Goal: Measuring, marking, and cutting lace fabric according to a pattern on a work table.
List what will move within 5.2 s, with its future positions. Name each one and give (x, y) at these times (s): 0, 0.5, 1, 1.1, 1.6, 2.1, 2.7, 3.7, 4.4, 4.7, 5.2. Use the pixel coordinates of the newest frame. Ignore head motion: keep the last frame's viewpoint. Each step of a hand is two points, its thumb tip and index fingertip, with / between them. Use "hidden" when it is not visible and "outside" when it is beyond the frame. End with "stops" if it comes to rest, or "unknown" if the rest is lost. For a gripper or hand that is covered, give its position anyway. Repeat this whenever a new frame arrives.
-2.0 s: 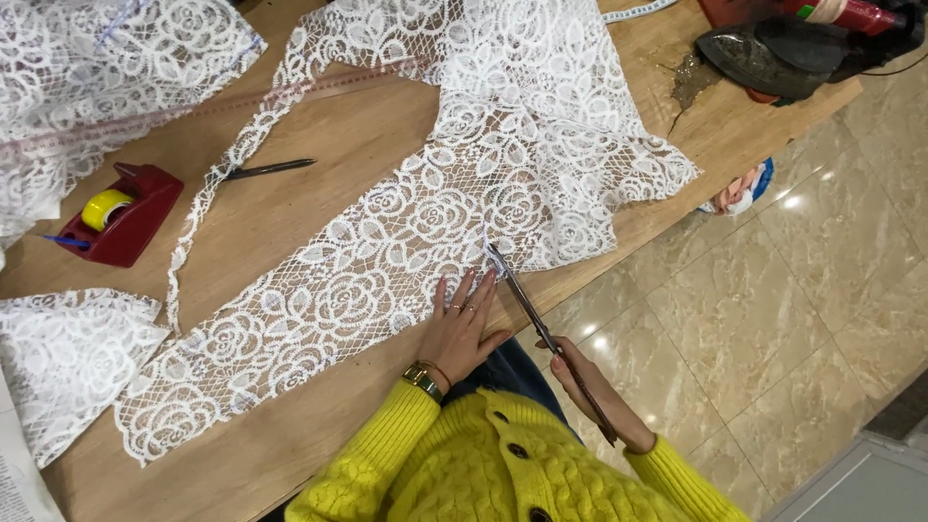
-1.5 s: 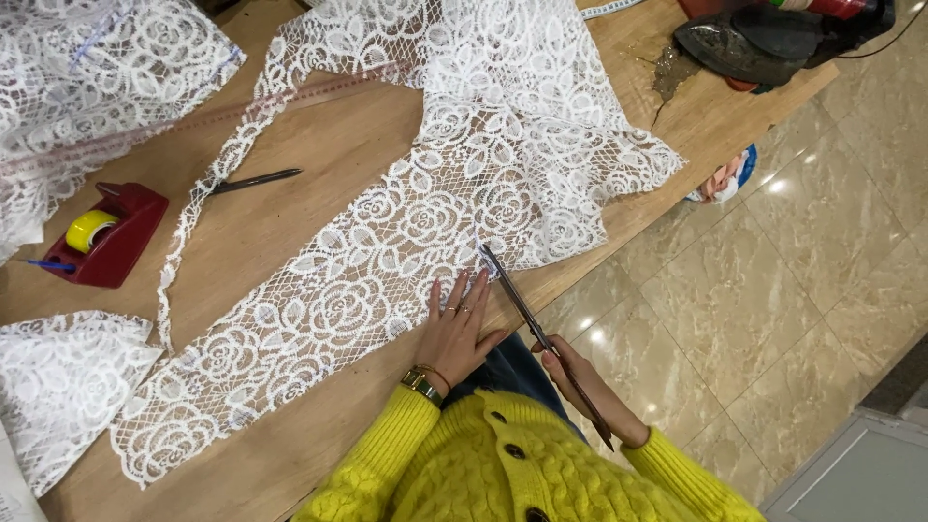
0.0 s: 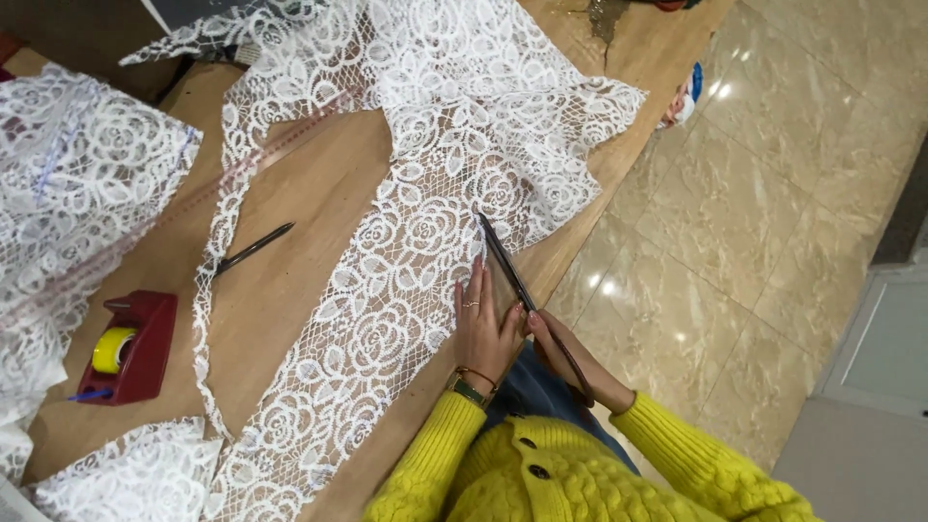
large tailor's scissors: (534, 312) (516, 310) (516, 309) (520, 308) (552, 249) (546, 220) (544, 207) (513, 196) (494, 191) (517, 158) (536, 157)
tapered white lace panel: (362, 341) (362, 341) (362, 341) (362, 341) (362, 341) (362, 341) (362, 341) (362, 341) (362, 341) (357, 360) (381, 374)
large irregular white lace remnant: (486, 80) (486, 80) (486, 80) (486, 80) (486, 80) (486, 80) (486, 80) (486, 80) (486, 80) (475, 51) (478, 54)
left hand: (523, 305)/(489, 265) (505, 307)/(481, 265) (503, 308)/(480, 265) (502, 309)/(480, 264) (505, 302)/(480, 264) (500, 293)/(486, 265) (498, 291)/(485, 263) (494, 292)/(481, 263) (494, 293)/(479, 264) (503, 300)/(489, 272) (509, 269)/(494, 266)
right hand: (528, 307)/(523, 341) (491, 298)/(512, 303) (507, 301)/(499, 332) (513, 301)/(506, 337) (552, 249)/(538, 267) (552, 228)/(564, 248) (547, 212)/(555, 236) (518, 207)/(513, 217) (494, 198)/(505, 217) (510, 164)/(510, 167) (539, 165)/(522, 167)

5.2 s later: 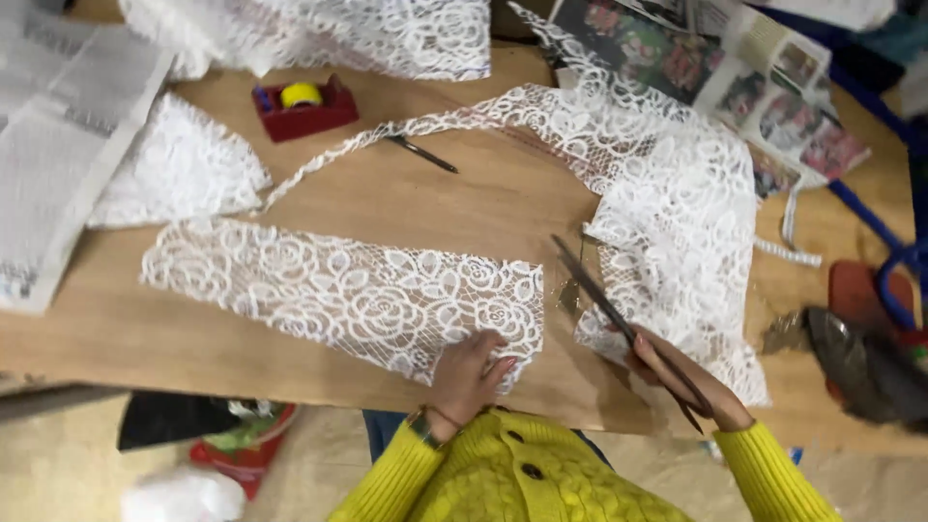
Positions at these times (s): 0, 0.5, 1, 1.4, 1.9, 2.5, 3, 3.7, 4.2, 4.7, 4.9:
large tailor's scissors: (626, 331) (658, 323) (648, 310) (630, 300) (627, 295) (606, 292) (604, 292) (586, 288) (632, 302) (624, 317) (615, 320)
left hand: (514, 362)/(510, 348) (527, 328)/(532, 299) (531, 312)/(526, 299) (531, 313)/(531, 307) (531, 313)/(531, 307) (533, 314)/(535, 308) (532, 313)/(535, 307) (537, 316)/(536, 307) (462, 365)/(461, 350) (470, 396)/(453, 385) (520, 355)/(490, 323)
right hand: (624, 335)/(609, 325) (676, 330)/(651, 339) (656, 315)/(622, 308) (628, 315)/(608, 289) (623, 304)/(603, 282) (597, 306)/(580, 280) (598, 304)/(583, 287) (588, 294)/(584, 311) (644, 309)/(612, 313) (637, 330)/(601, 327) (629, 329)/(595, 327)

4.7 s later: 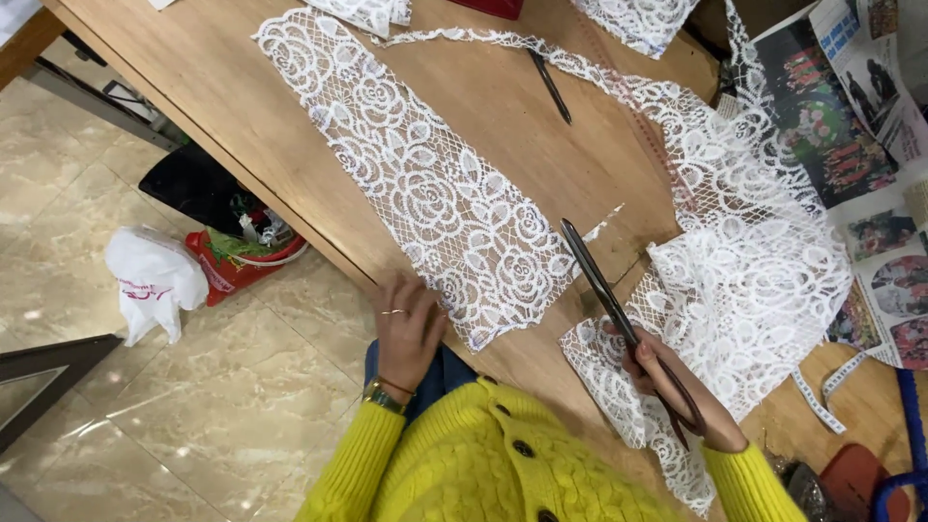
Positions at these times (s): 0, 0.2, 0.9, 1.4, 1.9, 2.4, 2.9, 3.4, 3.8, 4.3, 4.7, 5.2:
large tailor's scissors: (629, 334) (620, 329) (621, 327) (591, 313) (589, 308) (562, 289) (550, 286) (531, 286) (524, 275) (507, 267) (490, 251) (457, 224)
tapered white lace panel: (420, 181) (415, 178) (416, 208) (412, 210) (411, 209) (409, 212) (404, 209) (401, 209) (405, 213) (411, 209) (403, 200) (393, 186)
left hand: (447, 311)/(440, 291) (512, 309)/(506, 264) (545, 326)/(544, 288) (529, 313)/(537, 304) (529, 313)/(539, 303) (529, 317)/(538, 308) (527, 318)/(535, 310) (525, 320)/(530, 313) (525, 323)/(523, 322) (453, 266)/(451, 243) (444, 265)/(425, 223) (436, 267)/(424, 220)
right hand: (635, 349)/(600, 332) (629, 341)/(596, 327) (630, 346)/(603, 321) (585, 324)/(581, 296) (580, 314)/(579, 297) (551, 300)/(552, 280) (536, 299)/(538, 283) (518, 286)/(513, 293) (508, 276)/(508, 286) (495, 268)/(499, 285) (472, 246)/(479, 261) (441, 216)/(454, 252)

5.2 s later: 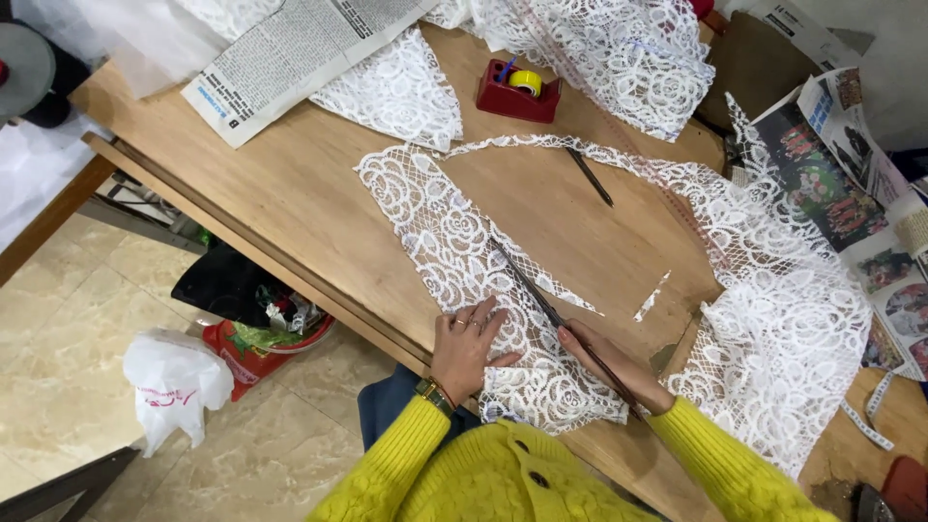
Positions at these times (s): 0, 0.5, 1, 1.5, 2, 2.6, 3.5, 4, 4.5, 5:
large tailor's scissors: (563, 325) (547, 307) (525, 280) (516, 270) (516, 270) (508, 267) (647, 356) (611, 445) (539, 416) (465, 387)
tapered white lace panel: (478, 287) (471, 284) (471, 282) (469, 280) (468, 280) (470, 284) (519, 279) (578, 290) (573, 281) (578, 282)
left hand: (522, 355)/(503, 312) (520, 353)/(500, 311) (518, 351)/(499, 311) (515, 351)/(497, 311) (514, 351)/(496, 312) (514, 352)/(495, 313) (601, 329)/(578, 285) (541, 330)/(551, 314) (428, 312)/(429, 278) (424, 314)/(426, 279)
right hand: (554, 323)/(557, 348) (537, 303)/(543, 332) (508, 278)/(512, 282) (502, 270)/(508, 283) (501, 266)/(511, 289) (491, 262)/(503, 288) (649, 369)/(626, 374) (630, 461)/(585, 449) unknown

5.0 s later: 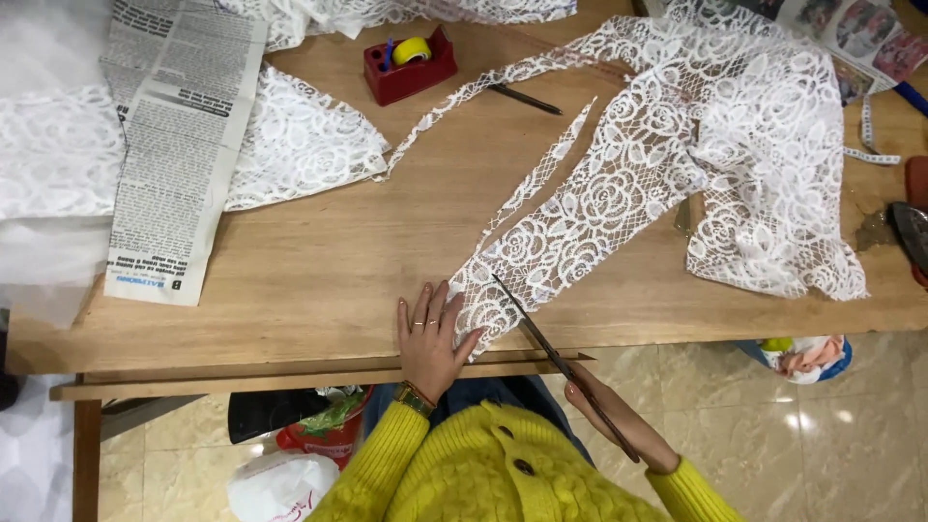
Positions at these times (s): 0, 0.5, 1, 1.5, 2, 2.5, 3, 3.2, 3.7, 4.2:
large tailor's scissors: (564, 367) (561, 360) (561, 358) (562, 359) (548, 341) (577, 362) (706, 345) (830, 308) (879, 184) (860, 161)
tapered white lace panel: (594, 210) (593, 208) (594, 206) (595, 206) (600, 205) (616, 193) (632, 185) (606, 194) (445, 179) (457, 182)
small lace scrap with thin tail: (473, 312) (472, 308) (472, 304) (473, 305) (475, 303) (450, 263) (432, 42) stops
left hand: (481, 327)/(461, 296) (481, 327)/(461, 296) (481, 327)/(461, 295) (481, 326)/(461, 295) (481, 326)/(461, 294) (436, 272)/(434, 265) (613, 252)/(604, 199) (580, 254)/(571, 214) (453, 259)/(415, 227) (450, 252)/(400, 240)
right hand: (564, 383)/(547, 353) (562, 375)/(544, 348) (561, 372)/(540, 348) (556, 366)/(537, 370) (542, 352)/(536, 364) (581, 370)/(560, 354) (703, 354)/(674, 353) (810, 309)/(794, 306) (863, 196)/(871, 195) (840, 177)/(863, 174)

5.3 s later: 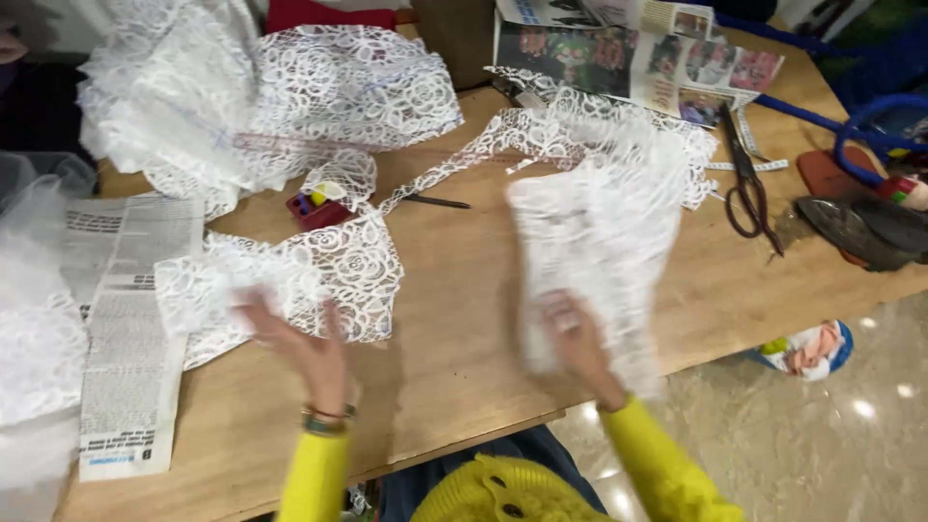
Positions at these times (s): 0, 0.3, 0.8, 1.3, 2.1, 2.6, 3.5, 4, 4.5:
large irregular white lace remnant: (597, 239) (521, 268) (525, 258) (533, 266) (523, 283) (529, 281) (611, 219) (622, 242) (663, 261)
clear ruler with red markings: (406, 152) (406, 152) (406, 152) (406, 152) (410, 158) (557, 52) (515, 90) stops
left hand: (331, 297)/(252, 288) (444, 345)/(405, 312) (527, 325)/(499, 280) (498, 317)/(487, 305) (508, 325)/(504, 326) (516, 315)/(490, 289) (507, 314)/(499, 311) (568, 331)/(565, 324) (505, 330)/(512, 313)
right hand: (539, 312)/(550, 291) (514, 325)/(506, 300) (572, 224)/(548, 214) (666, 276)/(654, 263) (509, 190)/(507, 190) (601, 67)/(597, 70) (842, 101)/(843, 100) (645, 293)/(645, 237) (794, 246)/(785, 239)

